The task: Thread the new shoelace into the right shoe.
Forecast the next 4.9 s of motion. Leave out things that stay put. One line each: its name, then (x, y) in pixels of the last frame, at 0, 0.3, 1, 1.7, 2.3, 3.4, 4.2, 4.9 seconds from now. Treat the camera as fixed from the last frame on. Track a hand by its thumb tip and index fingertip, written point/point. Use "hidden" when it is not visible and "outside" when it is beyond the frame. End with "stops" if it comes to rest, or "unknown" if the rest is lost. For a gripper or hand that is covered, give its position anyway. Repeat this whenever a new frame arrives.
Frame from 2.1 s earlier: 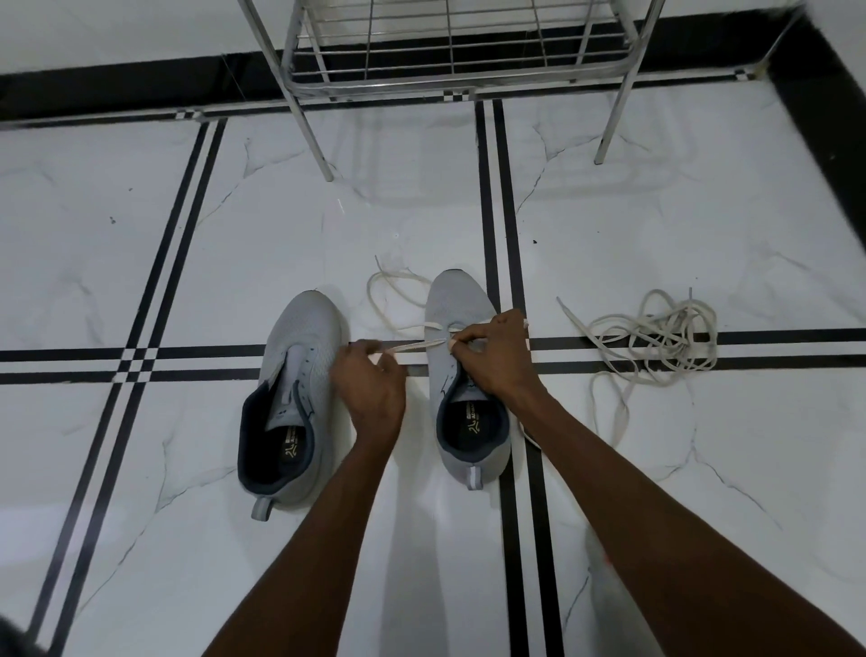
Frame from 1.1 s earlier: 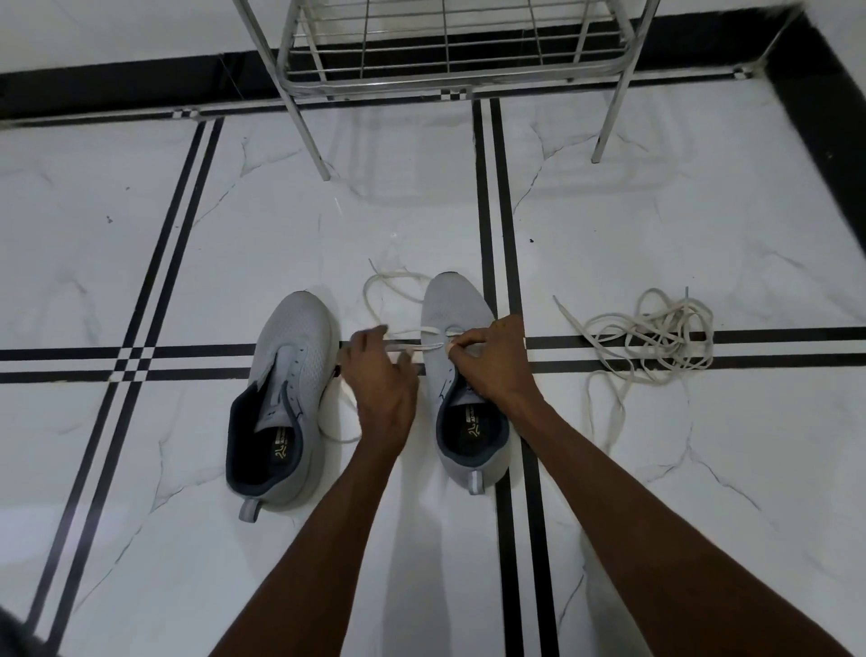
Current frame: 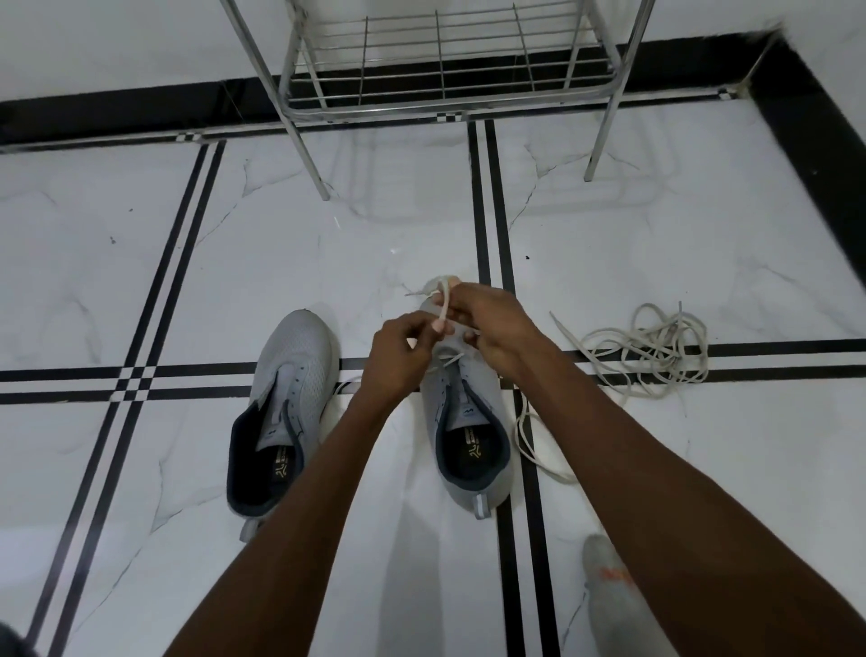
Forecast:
white shoelace: (444, 314) (440, 336) (440, 316) (441, 354) (436, 339) (459, 360) stops
left hand: (436, 319)/(448, 330) (361, 360)/(369, 359) (427, 307)/(434, 297) (416, 339)/(423, 333) (428, 316)/(430, 306) (455, 364)/(455, 363) (450, 350)/(443, 351) (439, 367)/(449, 387)
right hand: (451, 282)/(436, 296) (494, 278)/(480, 279) (442, 314)/(426, 323) (462, 315)/(455, 323) (432, 324)/(427, 323) (477, 357)/(469, 359) (468, 357)/(468, 364) (526, 351)/(532, 332)

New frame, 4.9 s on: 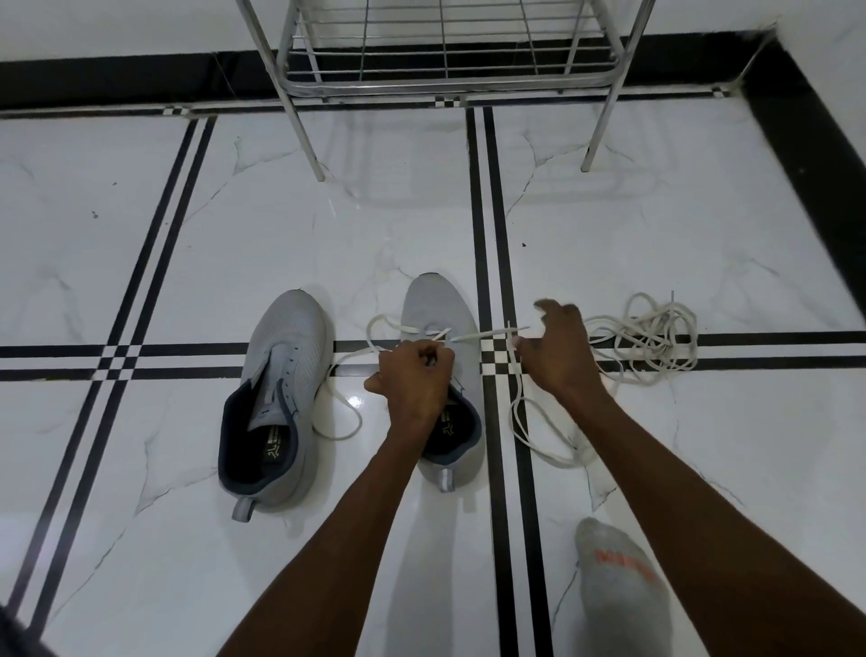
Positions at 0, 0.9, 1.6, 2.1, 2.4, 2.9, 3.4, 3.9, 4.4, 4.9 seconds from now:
white shoelace: (457, 337) (457, 343) (442, 338) (453, 340) (466, 334) (483, 303) (475, 302) (463, 297) (459, 300) (427, 323)
left hand: (437, 349)/(447, 369) (432, 348)/(439, 371) (433, 348)/(436, 373) (441, 344)/(426, 323) (423, 311)/(426, 312) (471, 299)/(461, 274) (475, 298)/(478, 294) (430, 295)/(431, 288) (452, 300)/(455, 294) (433, 375)/(416, 363)
right hand: (523, 336)/(529, 317) (526, 354)/(527, 361) (461, 344)/(458, 345) (485, 337)/(475, 341) (499, 314)/(502, 317) (496, 304)/(489, 302) (493, 303)/(485, 297) (495, 297)/(499, 298) (478, 286)/(469, 283) (457, 281)/(442, 279)

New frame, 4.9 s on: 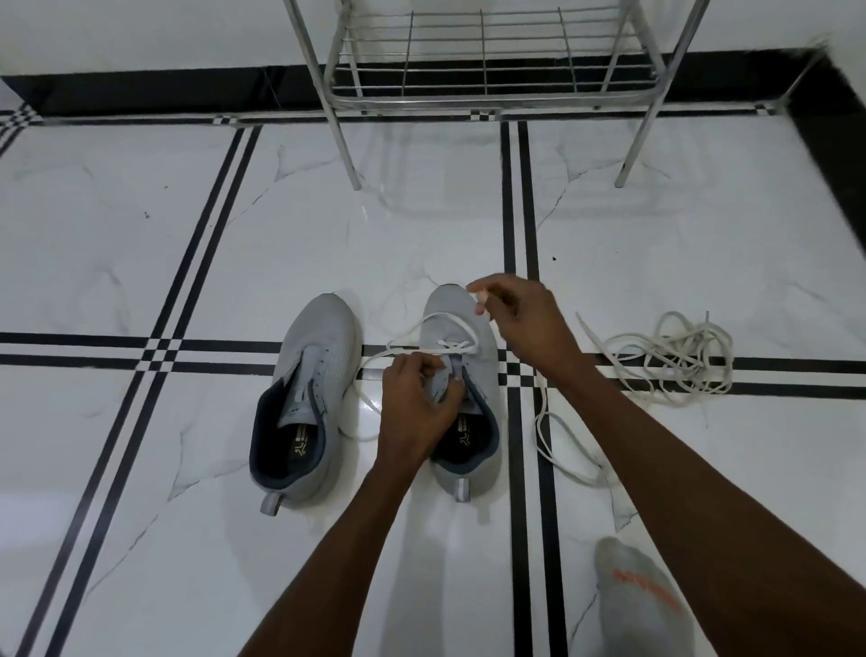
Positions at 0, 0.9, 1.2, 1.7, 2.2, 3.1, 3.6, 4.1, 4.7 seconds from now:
grey sneaker: (461, 389) (462, 388) (462, 389) (463, 386) (469, 386) (470, 385) (478, 382) stops
white shoelace: (456, 332) (436, 350) (438, 351) (441, 348) (443, 345) (445, 350) stops
left hand: (460, 384)/(443, 371) (434, 363)/(439, 355) (435, 362)/(438, 352) (436, 362)/(440, 355) (421, 357)/(426, 362) (431, 365)/(428, 351) (430, 364)/(426, 347) (424, 363)/(415, 342) (410, 353)/(431, 390)
right hand: (488, 293)/(473, 290) (454, 356)/(449, 361) (464, 357)/(467, 375) (457, 357)/(462, 352) (460, 361)/(455, 362) (462, 360)/(456, 360) (471, 358)/(464, 357) stops

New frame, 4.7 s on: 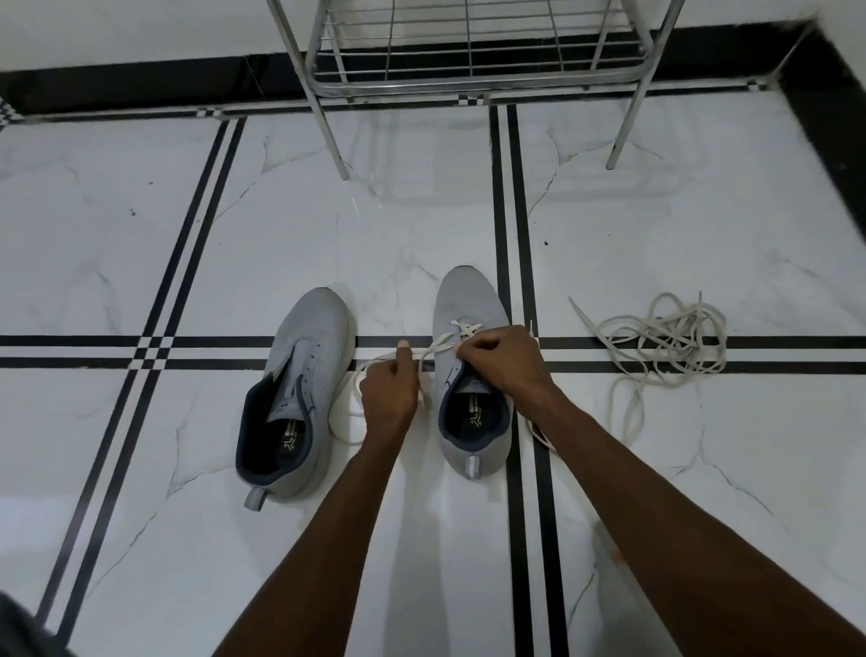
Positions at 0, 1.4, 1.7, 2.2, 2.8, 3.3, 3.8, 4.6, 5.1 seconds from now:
white shoelace: (441, 343) (460, 313) (465, 308) (469, 282) (460, 334) (461, 341) (465, 341) stops
left hand: (402, 342)/(424, 378) (396, 336)/(411, 339) (396, 331)/(393, 326) (473, 262)/(486, 275) (442, 300)/(438, 314) (465, 345)/(468, 343) (466, 346)/(464, 344) (458, 351)/(461, 380) (458, 350)/(459, 380)
right hand: (464, 350)/(456, 350) (530, 249)/(514, 249) (534, 252)/(513, 254) (461, 318)/(452, 318) (460, 355)/(479, 346) (484, 351)/(478, 352) (484, 347)/(479, 349) (520, 337)/(510, 347) (505, 347)/(502, 357)

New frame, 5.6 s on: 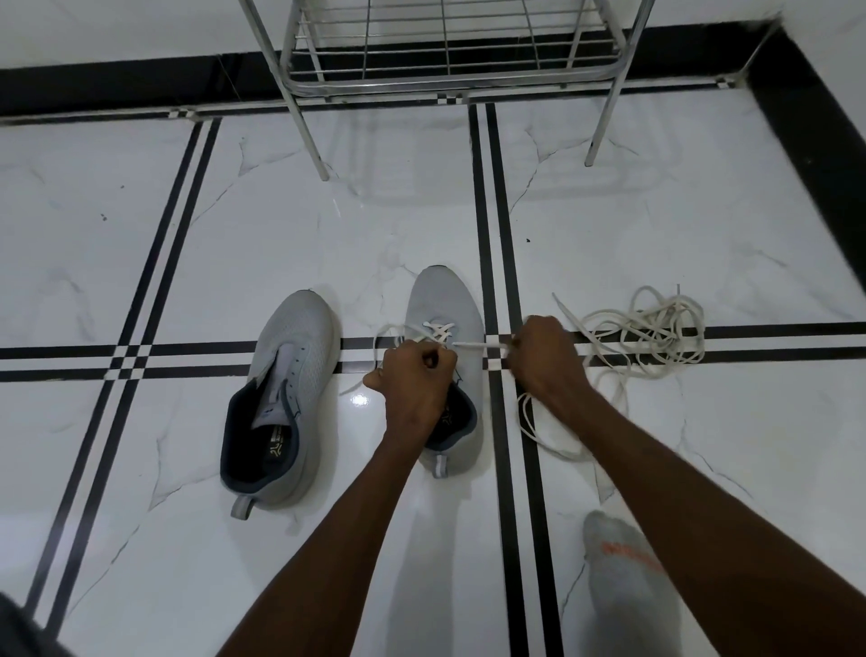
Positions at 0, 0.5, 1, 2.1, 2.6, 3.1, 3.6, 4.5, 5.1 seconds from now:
white shoelace: (463, 344) (462, 345) (465, 343) (462, 291) (462, 288) (431, 312) (418, 328) (416, 332) (423, 333)
left hand: (441, 351)/(441, 378) (437, 348)/(437, 374) (437, 345)/(432, 372) (415, 280)/(430, 283) (451, 289)/(453, 284) (447, 356)/(428, 347) (425, 354)/(422, 346) (414, 349)/(423, 347) (416, 354)/(425, 345)
right hand: (517, 354)/(523, 364) (514, 351)/(512, 358) (498, 351)/(499, 357) (495, 285)/(495, 290) (485, 273)/(476, 278) (469, 305)/(452, 309) (436, 332)/(429, 330) (439, 353)/(444, 347) (442, 353)/(437, 354)

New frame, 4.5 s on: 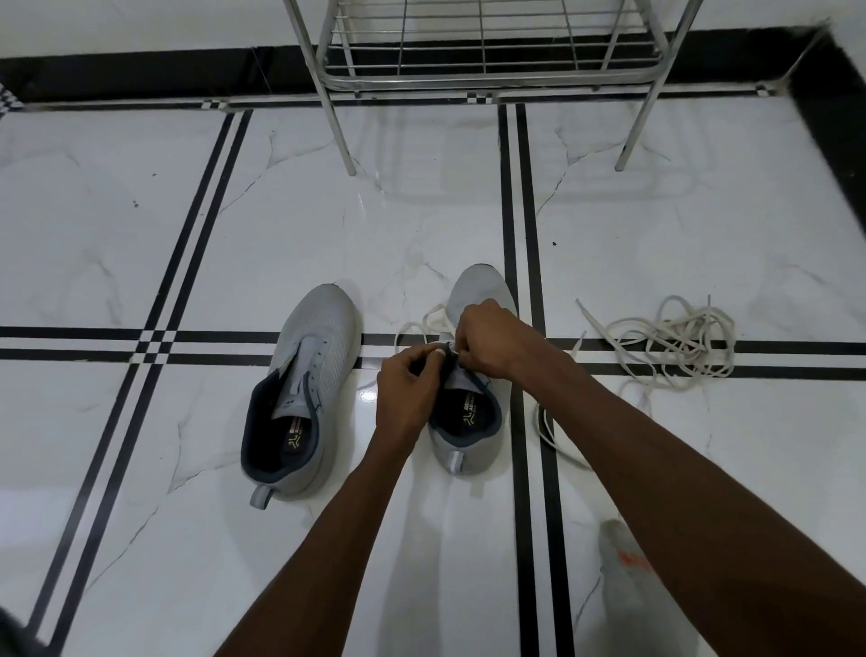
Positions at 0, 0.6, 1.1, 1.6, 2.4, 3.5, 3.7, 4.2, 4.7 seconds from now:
grey sneaker: (472, 370) (467, 369) (467, 369) (467, 365) (468, 365) (481, 356) stops
white shoelace: (440, 331) (447, 332) (447, 333) (443, 328) (432, 337) (437, 342) (460, 337) (454, 334) (439, 345)
left hand: (437, 348)/(445, 346) (439, 353)/(448, 344) (436, 350)/(446, 346) (436, 356)/(442, 349) (389, 357)/(394, 366) (389, 360)/(396, 363) (454, 340)/(452, 332) (443, 338)/(438, 328) (415, 346)/(433, 371)
right hand: (461, 353)/(466, 348) (464, 354)/(460, 354) (459, 347)/(456, 350) (456, 348)/(463, 348) (462, 355)/(458, 362) (475, 343)/(471, 350) stops

